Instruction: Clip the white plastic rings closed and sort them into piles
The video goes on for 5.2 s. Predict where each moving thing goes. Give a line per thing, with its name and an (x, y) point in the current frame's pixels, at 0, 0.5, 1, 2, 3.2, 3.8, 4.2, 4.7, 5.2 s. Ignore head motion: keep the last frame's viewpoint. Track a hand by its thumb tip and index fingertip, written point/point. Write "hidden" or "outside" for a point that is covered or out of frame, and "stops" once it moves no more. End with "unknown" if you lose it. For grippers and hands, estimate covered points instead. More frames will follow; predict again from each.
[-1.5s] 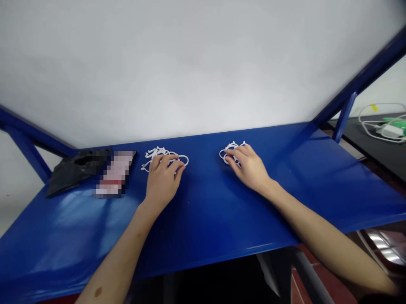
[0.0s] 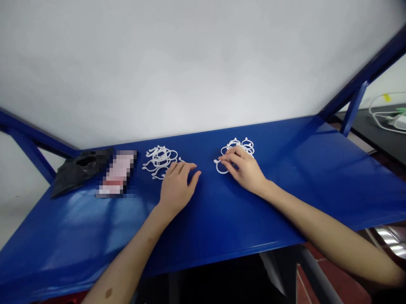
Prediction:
white plastic ring: (222, 166) (233, 149) hidden hidden hidden hidden hidden hidden hidden
white plastic ring: (181, 162) (189, 165) (206, 173) (211, 186) (231, 152) hidden hidden hidden hidden
white plastic ring: (171, 177) (171, 177) (171, 177) (171, 177) hidden (193, 176) (207, 181) (210, 176) (212, 171)
left hand: (199, 171)/(197, 168) (190, 170)/(190, 171) (210, 184)/(211, 184) (209, 182)/(211, 185) (178, 172)/(185, 163) (190, 169)/(192, 170) (207, 177)/(205, 172) (205, 174)/(206, 178) (204, 173)/(205, 172)
right hand: (225, 161)/(219, 160) (238, 148)/(234, 142) (212, 184)/(213, 183) (216, 182)/(215, 184) (234, 147)/(230, 145) (234, 146)/(229, 142) (212, 181)/(208, 170) (216, 178)/(210, 175) (218, 172)/(212, 171)

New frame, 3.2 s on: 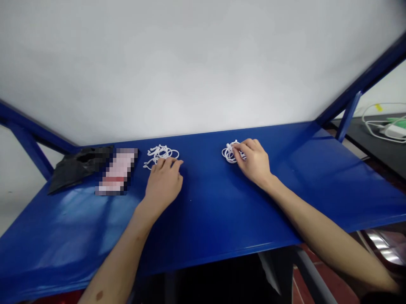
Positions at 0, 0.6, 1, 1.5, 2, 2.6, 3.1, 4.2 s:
white plastic ring: hidden (194, 176) (209, 181) (212, 176) (214, 171) (235, 152) hidden hidden
white plastic ring: hidden hidden hidden hidden hidden hidden (187, 159) (211, 174)
left hand: (179, 171)/(186, 163) (192, 169)/(193, 170) (208, 177)/(206, 172) (206, 174)/(207, 178) (205, 173)/(206, 172) (174, 162)/(175, 161) (186, 163)/(188, 163) (203, 171)/(204, 171)
right hand: (235, 149)/(231, 147) (235, 147)/(231, 144) (213, 181)/(210, 171) (217, 178)/(211, 175) (220, 172)/(213, 171) (238, 143)/(235, 141) (231, 153)/(227, 148) (216, 175)/(212, 170)

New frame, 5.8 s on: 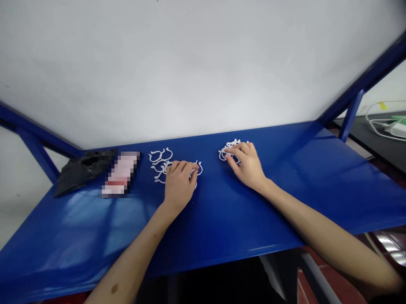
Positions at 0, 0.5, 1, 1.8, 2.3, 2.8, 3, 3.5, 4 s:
white plastic ring: (196, 169) (209, 175) (214, 173) (211, 184) (211, 186) (246, 148) (248, 144) hidden hidden
white plastic ring: hidden (203, 166) (201, 170) (202, 170) (202, 170) (201, 171) (203, 173) (208, 174) (216, 175)
left hand: (195, 170)/(198, 170) (211, 181)/(212, 175) (205, 174)/(204, 169) (204, 177)/(204, 184) (205, 179)/(204, 185) (204, 179)/(203, 177) (203, 178)/(203, 179) (207, 180)/(208, 181) (214, 185)/(216, 185)
right hand: (227, 155)/(224, 151) (216, 178)/(210, 172) (218, 172)/(214, 166) (217, 186)/(209, 187) (217, 186)/(207, 185) (243, 144)/(241, 144) (251, 140)/(248, 141) (252, 139)/(249, 140) (220, 175)/(214, 167)

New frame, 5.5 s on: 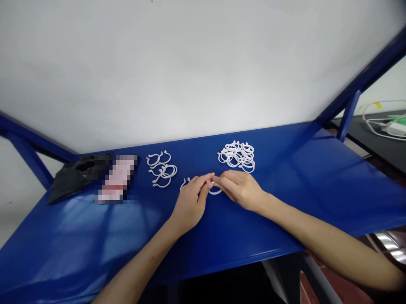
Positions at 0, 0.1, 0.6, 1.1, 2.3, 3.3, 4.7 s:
white plastic ring: (215, 187) (221, 176) (245, 151) hidden hidden hidden hidden
white plastic ring: (186, 185) (186, 185) (186, 184) (206, 186) (236, 154) hidden hidden
white plastic ring: (170, 171) (170, 171) (170, 171) (170, 171) hidden (193, 168) (211, 186)
left hand: (210, 183)/(215, 175) (207, 180)/(206, 166) (185, 178)/(189, 174) (200, 179)/(205, 172) (189, 171)/(186, 162) (199, 176)/(196, 167) (203, 180)/(209, 186)
right hand: (218, 185)/(213, 183) (222, 172)/(219, 170) (251, 149)/(247, 150) (215, 189)/(212, 177) (239, 150)/(233, 147) (228, 164)/(225, 161) (216, 187)/(212, 189)

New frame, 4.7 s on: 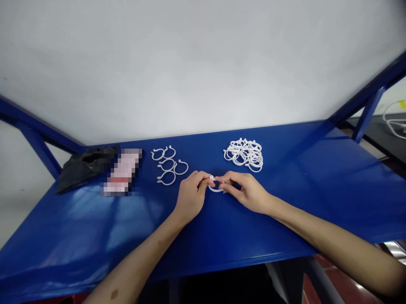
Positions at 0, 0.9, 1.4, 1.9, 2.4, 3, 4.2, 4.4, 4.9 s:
white plastic ring: (216, 184) (254, 148) hidden hidden hidden hidden hidden hidden hidden
white plastic ring: (181, 167) (186, 168) (218, 174) (218, 178) (217, 185) (240, 158) hidden hidden hidden
white plastic ring: (168, 177) (168, 177) (168, 177) (168, 177) (168, 177) hidden (205, 177) (206, 175) (216, 178)
left hand: (208, 177)/(213, 183) (190, 171)/(190, 174) (218, 185)/(219, 187) (212, 176)/(213, 177) (211, 182)/(214, 189) (187, 168)/(180, 164) (207, 183)/(206, 184) (208, 181)/(207, 182) (221, 188)/(218, 192)
right hand: (222, 186)/(217, 187) (252, 142)/(249, 139) (221, 182)/(219, 172) (224, 179)/(220, 174) (224, 186)/(216, 185) (241, 154)/(237, 152) (238, 157)/(234, 154) (236, 159)/(231, 156) (222, 180)/(220, 174)

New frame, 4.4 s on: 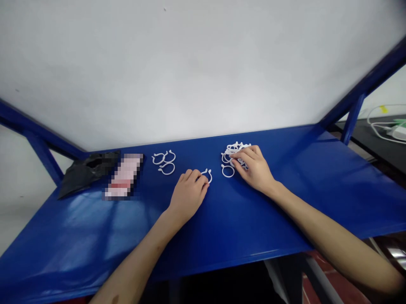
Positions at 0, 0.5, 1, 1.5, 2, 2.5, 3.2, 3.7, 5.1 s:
white plastic ring: (206, 177) (214, 178) (215, 183) (216, 186) (230, 165) hidden hidden hidden hidden
white plastic ring: (167, 168) (167, 168) (167, 168) (167, 168) (167, 168) (177, 169) (177, 170) (177, 170) (215, 175)
white plastic ring: (228, 171) (228, 171) (228, 171) (228, 171) (228, 171) (228, 171) (222, 178) (218, 190) hidden
left hand: (207, 183)/(206, 184) (220, 189)/(217, 193) (211, 179)/(215, 183) (212, 184)/(216, 189) (174, 171)/(169, 170) (180, 173)/(178, 173) (209, 177)/(211, 178) (212, 186)/(220, 187) (216, 187)/(219, 190)
right hand: (234, 161)/(229, 159) (220, 181)/(218, 176) (222, 183)/(218, 185) (223, 187)/(217, 188) (233, 158)/(230, 158) (232, 162)/(230, 160) (226, 173)/(224, 172) (222, 191)/(219, 195) (221, 181)/(217, 171)

